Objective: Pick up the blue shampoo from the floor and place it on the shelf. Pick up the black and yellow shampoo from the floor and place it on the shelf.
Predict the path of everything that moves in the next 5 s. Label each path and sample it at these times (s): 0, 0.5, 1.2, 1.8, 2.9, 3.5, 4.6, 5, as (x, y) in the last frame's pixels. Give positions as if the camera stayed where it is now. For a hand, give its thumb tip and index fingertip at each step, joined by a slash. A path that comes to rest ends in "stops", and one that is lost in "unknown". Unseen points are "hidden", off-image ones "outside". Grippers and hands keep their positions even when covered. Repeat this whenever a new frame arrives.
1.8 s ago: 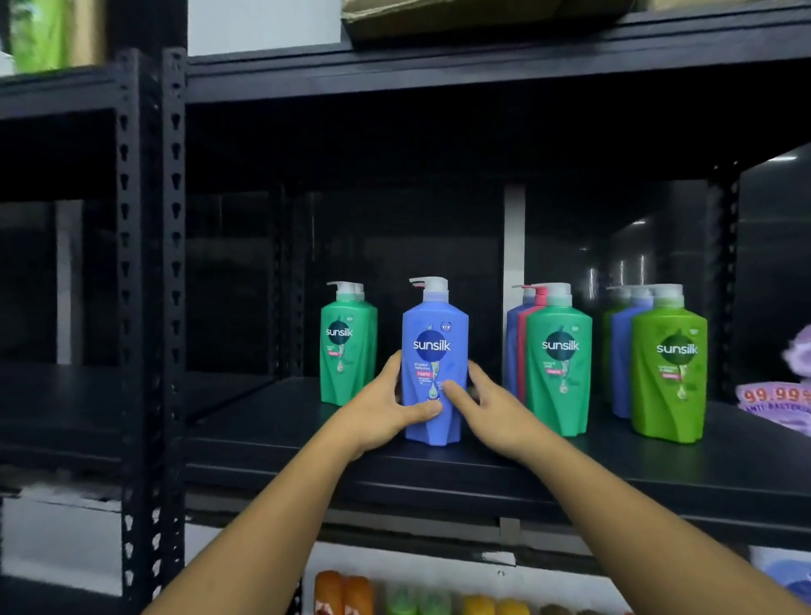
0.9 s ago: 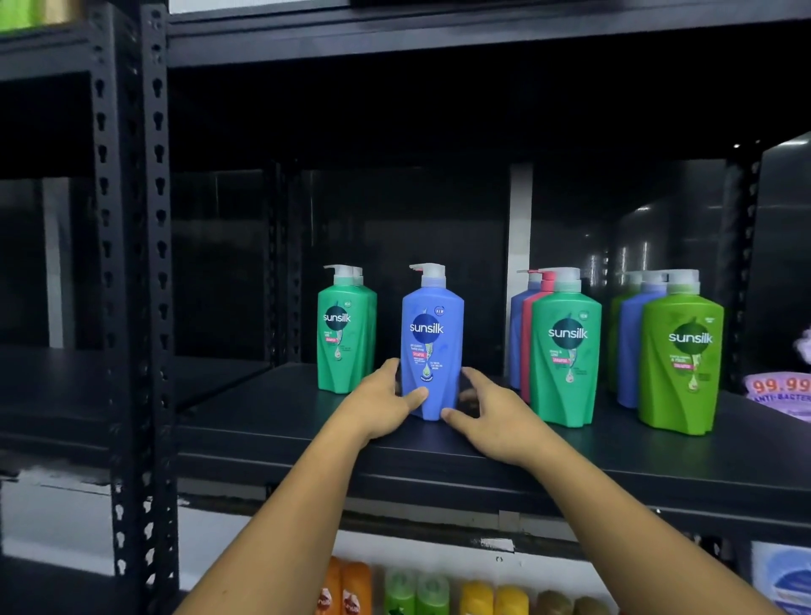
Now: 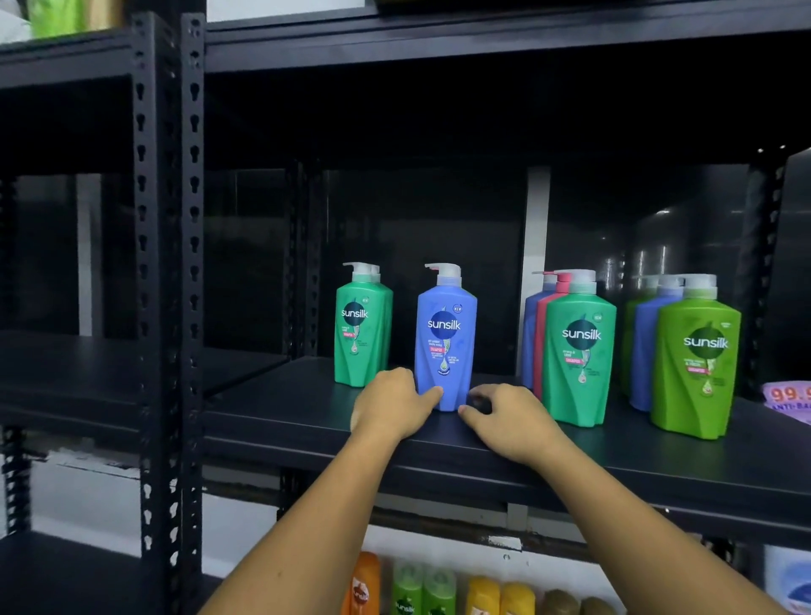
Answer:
left hand: (438, 386)/(413, 398) (448, 406)/(435, 416) outside outside outside outside outside outside
right hand: (463, 407)/(473, 409) (483, 430)/(489, 446) outside outside outside outside outside outside

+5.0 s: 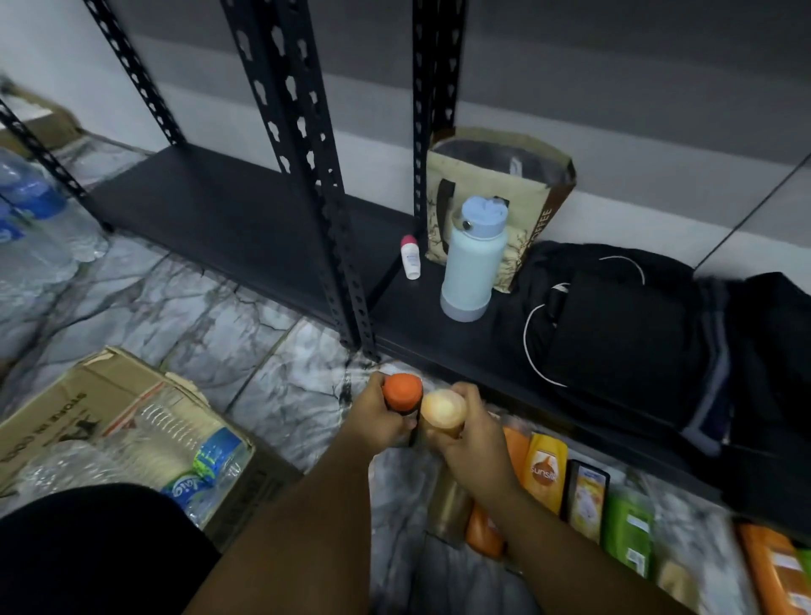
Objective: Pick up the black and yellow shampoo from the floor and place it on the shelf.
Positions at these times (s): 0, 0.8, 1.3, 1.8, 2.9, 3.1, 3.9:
black Shayla bottle with orange cap: (402, 408) (409, 420) (679, 53) hidden outside outside outside
left hand: (408, 429)/(401, 391) (423, 437)/(415, 404) outside unknown

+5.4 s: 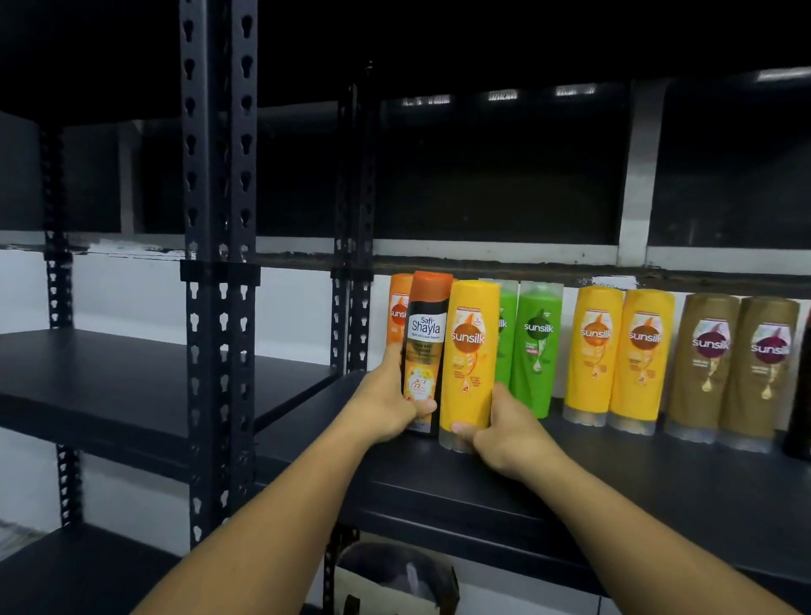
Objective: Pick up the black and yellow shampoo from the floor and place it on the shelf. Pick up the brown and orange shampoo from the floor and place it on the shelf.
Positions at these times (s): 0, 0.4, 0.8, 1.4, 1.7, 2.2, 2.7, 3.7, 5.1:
black Shayla bottle with orange cap: (426, 353) (398, 341) stops
yellow Sunsilk bottle: (469, 365) (450, 352) (442, 346) stops
left hand: (432, 404)/(417, 347) (401, 385)/(389, 346) (395, 391)/(392, 347) (393, 388)/(392, 347) (395, 386)/(391, 350) (396, 411)/(381, 409) (417, 438)/(399, 434) outside outside
right hand: (452, 423)/(472, 394) (434, 400)/(459, 381) (427, 404)/(450, 372) (430, 402)/(444, 385) (431, 400)/(449, 396) (430, 399)/(455, 400) (437, 418)/(450, 426) outside outside

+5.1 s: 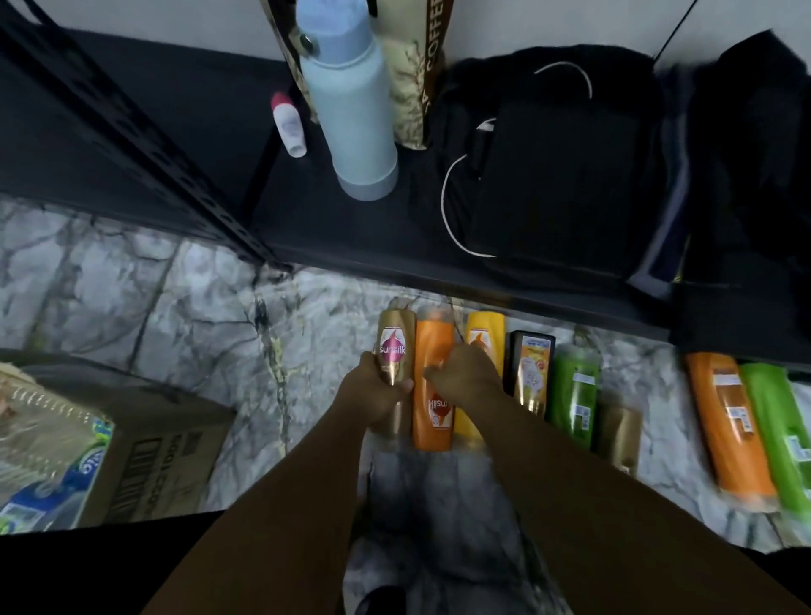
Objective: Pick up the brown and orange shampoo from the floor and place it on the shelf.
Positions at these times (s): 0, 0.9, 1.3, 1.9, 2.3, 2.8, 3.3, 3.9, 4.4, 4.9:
brown Sunsilk bottle: (394, 372) (380, 357) (382, 383) (376, 439) hidden hidden hidden hidden hidden hidden
orange Sunsilk bottle: (433, 378) (436, 357) (435, 382) (436, 432) hidden hidden hidden hidden hidden hidden
left hand: (410, 385)/(382, 365) (401, 384)/(382, 334) (390, 384)/(379, 347) (386, 400)/(374, 355) unknown
right hand: (424, 367)/(440, 368) (420, 376)/(433, 321) (421, 385)/(429, 345) (428, 398)/(450, 364) unknown

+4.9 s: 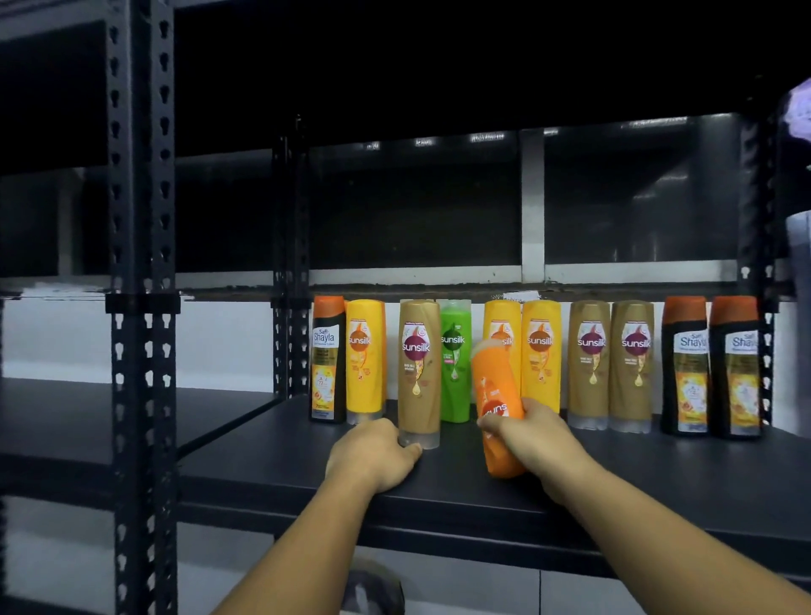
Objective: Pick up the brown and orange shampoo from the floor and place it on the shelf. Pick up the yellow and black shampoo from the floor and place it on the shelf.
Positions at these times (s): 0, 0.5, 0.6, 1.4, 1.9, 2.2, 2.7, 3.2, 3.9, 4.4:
orange Sunsilk bottle: (499, 406) (506, 400) (505, 386) (462, 381) (454, 370) stops
left hand: (421, 443)/(398, 459) (421, 442)/(396, 452) (421, 441)/(396, 450) (418, 425)/(397, 386) (407, 407)/(400, 376) (403, 405)/(399, 386) (407, 406)/(402, 394) (437, 449)/(432, 425) outside outside
right hand: (478, 418)/(498, 409) (512, 405)/(543, 349) (504, 373)/(546, 315) (445, 427)/(464, 389) (442, 409)/(462, 387) (444, 410)/(463, 387) (448, 413)/(467, 392) (464, 450)/(471, 439) outside outside

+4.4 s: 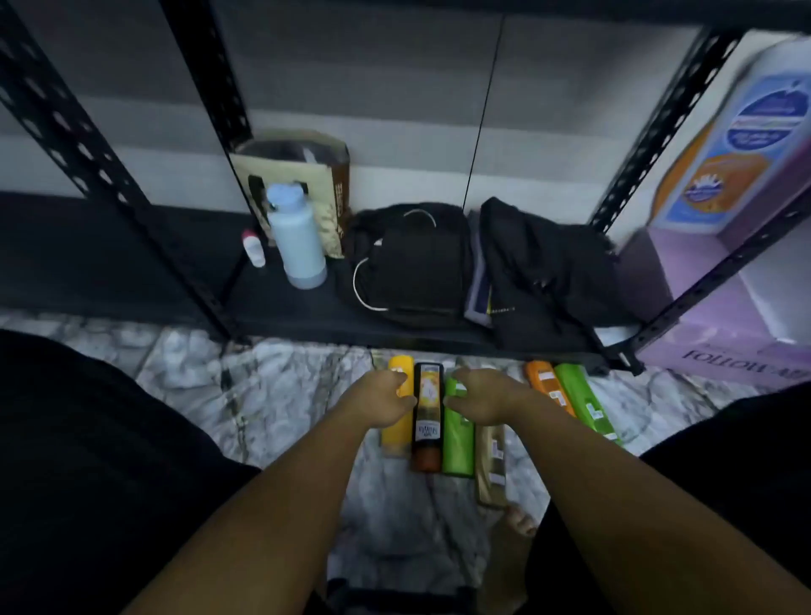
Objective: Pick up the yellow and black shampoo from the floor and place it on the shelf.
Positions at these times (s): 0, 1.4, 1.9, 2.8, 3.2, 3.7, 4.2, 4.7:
yellow Sunsilk bottle: (398, 406) (380, 394) (373, 388) (372, 391) (362, 322) outside outside outside
black Shayla bottle with orange cap: (427, 417) (415, 409) (404, 397) (404, 396) (399, 352) outside outside outside
left hand: (415, 395)/(401, 374) (398, 405)/(372, 385) (383, 400)/(373, 375) (377, 389)/(371, 367) (369, 289)/(355, 263) outside unknown
right hand: (445, 396)/(455, 378) (400, 394)/(415, 376) (405, 405)/(406, 377) (413, 395)/(415, 371) (401, 314)/(415, 302) outside unknown

